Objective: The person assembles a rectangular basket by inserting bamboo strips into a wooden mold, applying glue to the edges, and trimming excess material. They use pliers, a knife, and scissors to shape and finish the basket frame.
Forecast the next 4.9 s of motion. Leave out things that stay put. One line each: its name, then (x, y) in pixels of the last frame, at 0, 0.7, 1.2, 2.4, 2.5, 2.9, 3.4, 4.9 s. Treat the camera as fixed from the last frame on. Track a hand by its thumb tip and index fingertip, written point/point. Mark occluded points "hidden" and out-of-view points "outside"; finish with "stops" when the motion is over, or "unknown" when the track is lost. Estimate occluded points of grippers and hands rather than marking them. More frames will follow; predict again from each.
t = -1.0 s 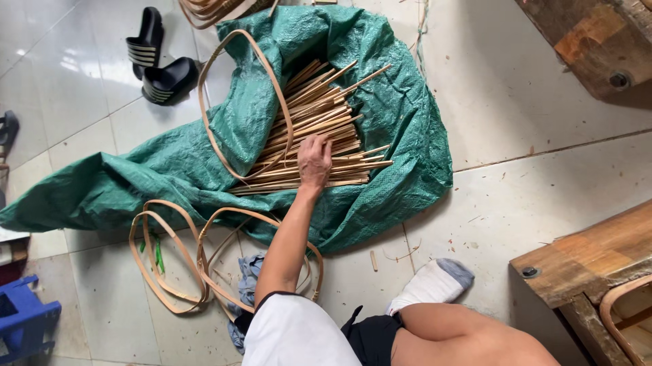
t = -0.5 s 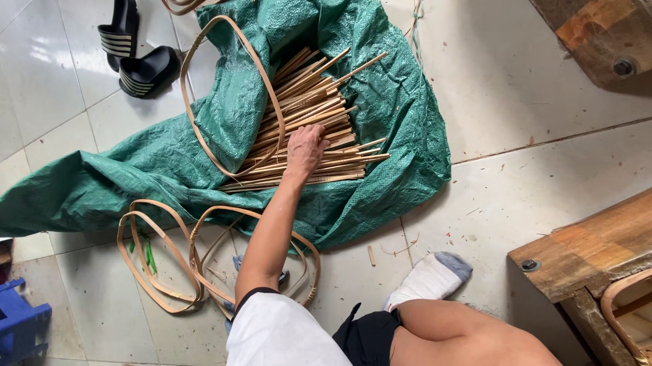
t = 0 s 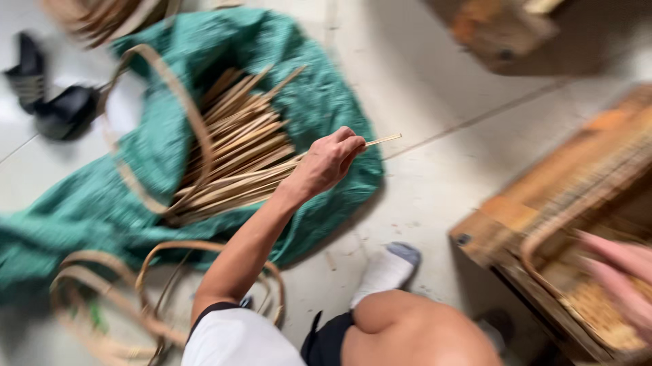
long thin bamboo strip: (295, 165) (512, 183) (575, 304) outside (618, 352) (586, 337) (570, 327) (557, 361)
wooden mold holding a woven basket: (576, 234) (576, 234) (576, 234) (576, 234) (576, 234) (576, 234) (576, 234) (566, 249)
left hand: (356, 152)/(361, 147) (396, 242)/(408, 231) (317, 159)/(322, 157) (599, 213)/(621, 147) outside (609, 188)/outside (602, 208)/outside (566, 354)/(538, 334)

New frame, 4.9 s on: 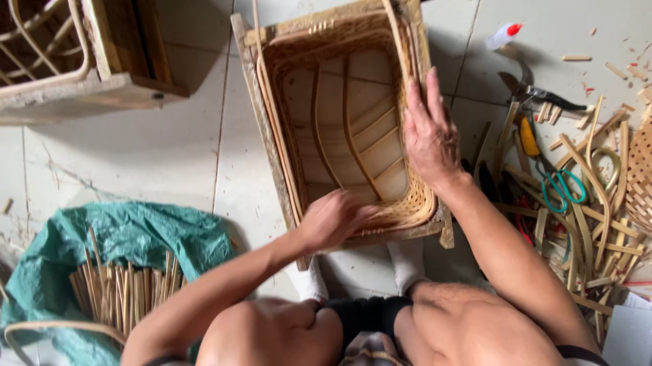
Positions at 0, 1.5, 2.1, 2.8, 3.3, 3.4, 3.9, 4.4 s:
long thin bamboo strip: (375, 228) (360, 225) (359, 230) (365, 236) (360, 231) (356, 237) (355, 244) (367, 237)
wooden mold holding a woven basket: (344, 127) (342, 121) (341, 124) (345, 137) (342, 131) (340, 136) (338, 139) (343, 133)
knife with wooden handle: (496, 198) (496, 198) (496, 198) (496, 198) (496, 198) (496, 198) (496, 198) (498, 217)
left hand: (375, 217)/(360, 218) (309, 59)/(307, 59) (322, 59)/(317, 49) (361, 49)/(336, 0) (359, 44)/(334, 24) (355, 43)/(333, 23) (315, 28)/(323, 20) (325, 28)/(327, 19)
right hand: (408, 114)/(414, 79) (383, 102)/(431, 45) (385, 56)/(408, 30) (389, 48)/(404, 26) (382, 42)/(397, 24) (383, 49)/(410, 17) (524, 175)/(525, 174) (495, 222)/(499, 218)

